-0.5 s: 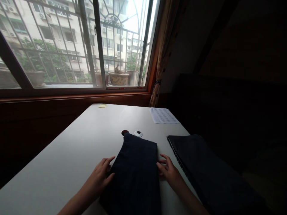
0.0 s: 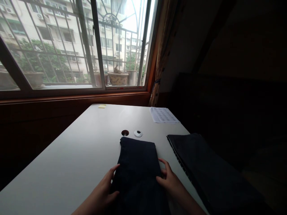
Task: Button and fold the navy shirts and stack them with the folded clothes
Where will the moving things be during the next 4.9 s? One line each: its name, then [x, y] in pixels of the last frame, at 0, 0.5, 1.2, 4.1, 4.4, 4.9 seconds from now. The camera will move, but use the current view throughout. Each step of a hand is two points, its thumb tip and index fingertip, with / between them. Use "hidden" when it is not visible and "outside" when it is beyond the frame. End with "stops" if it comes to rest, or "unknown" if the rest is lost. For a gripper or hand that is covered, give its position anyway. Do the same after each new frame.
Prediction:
navy collared shirt: [139, 176] [146, 180] [157, 179] [226, 178] [223, 179] [216, 174]
left hand: [117, 193]/[120, 166] [126, 190]/[123, 167] [140, 187]/[139, 172] [195, 165]/[195, 148] [201, 155]/[203, 147] [190, 153]/[185, 141]
right hand: [157, 176]/[158, 158] [164, 177]/[164, 179] [176, 176]/[173, 164] unknown

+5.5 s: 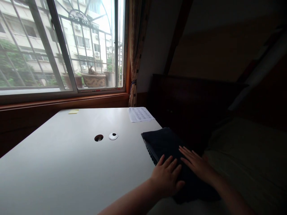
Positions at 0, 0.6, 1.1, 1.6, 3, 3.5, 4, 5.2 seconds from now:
left hand: [186, 185]/[187, 165] [118, 208]/[123, 183] outside/[88, 185] unknown
right hand: [182, 159]/[177, 150] [169, 179]/[163, 161] [96, 214]/[97, 178] outside/[91, 181] unknown

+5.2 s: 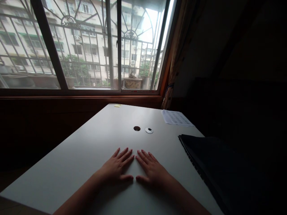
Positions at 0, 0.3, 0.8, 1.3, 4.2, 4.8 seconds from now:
navy collared shirt: [220, 170] [220, 170] [222, 170] [162, 167] [119, 159] [120, 160]
right hand: [137, 179]/[136, 156] [148, 162]/[144, 152] [202, 151]/[201, 154] [148, 148]/[144, 150] [149, 145]/[148, 146] [150, 144]/[148, 145]

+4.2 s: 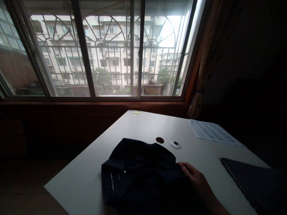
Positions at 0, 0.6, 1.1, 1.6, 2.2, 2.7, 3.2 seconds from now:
navy collared shirt: [146, 179] [147, 181] [164, 186] [164, 188] [152, 184] [156, 185] [161, 186]
right hand: [180, 166]/[176, 166] [181, 165]/[178, 165] [201, 157]/[196, 156] [196, 164]/[194, 156] [177, 175]/[172, 165] [177, 173]/[172, 173] [230, 162]/[229, 163]

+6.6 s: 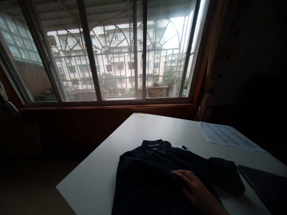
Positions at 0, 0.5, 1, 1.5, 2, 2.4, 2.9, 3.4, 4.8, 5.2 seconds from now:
navy collared shirt: [159, 185] [158, 185] [158, 184] [161, 179] [162, 176] [162, 179] [167, 185] [170, 183] [173, 178] [173, 178]
right hand: [182, 187]/[171, 173] [182, 187]/[171, 173] [186, 188]/[174, 176] [194, 206]/[191, 206] [161, 153]/[157, 150] [163, 158]/[160, 156] [170, 166]/[168, 167] [172, 161]/[170, 160] [174, 161]/[172, 157] [177, 162]/[179, 160]

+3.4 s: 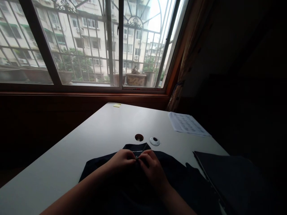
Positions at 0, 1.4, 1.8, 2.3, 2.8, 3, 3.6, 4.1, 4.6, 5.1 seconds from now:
left hand: [137, 161]/[136, 163] [138, 169]/[138, 167] [135, 163]/[135, 164] [133, 162]/[135, 161] [132, 165]/[133, 162] [133, 166]/[134, 163] [135, 159]/[135, 159] stops
right hand: [142, 161]/[139, 160] [144, 161]/[141, 159] [146, 162]/[148, 162] [138, 170]/[136, 160] [139, 169]/[136, 162] [138, 169]/[136, 163] [140, 167]/[140, 163] [140, 167]/[140, 166] [139, 169]/[139, 162] [141, 166]/[139, 163]

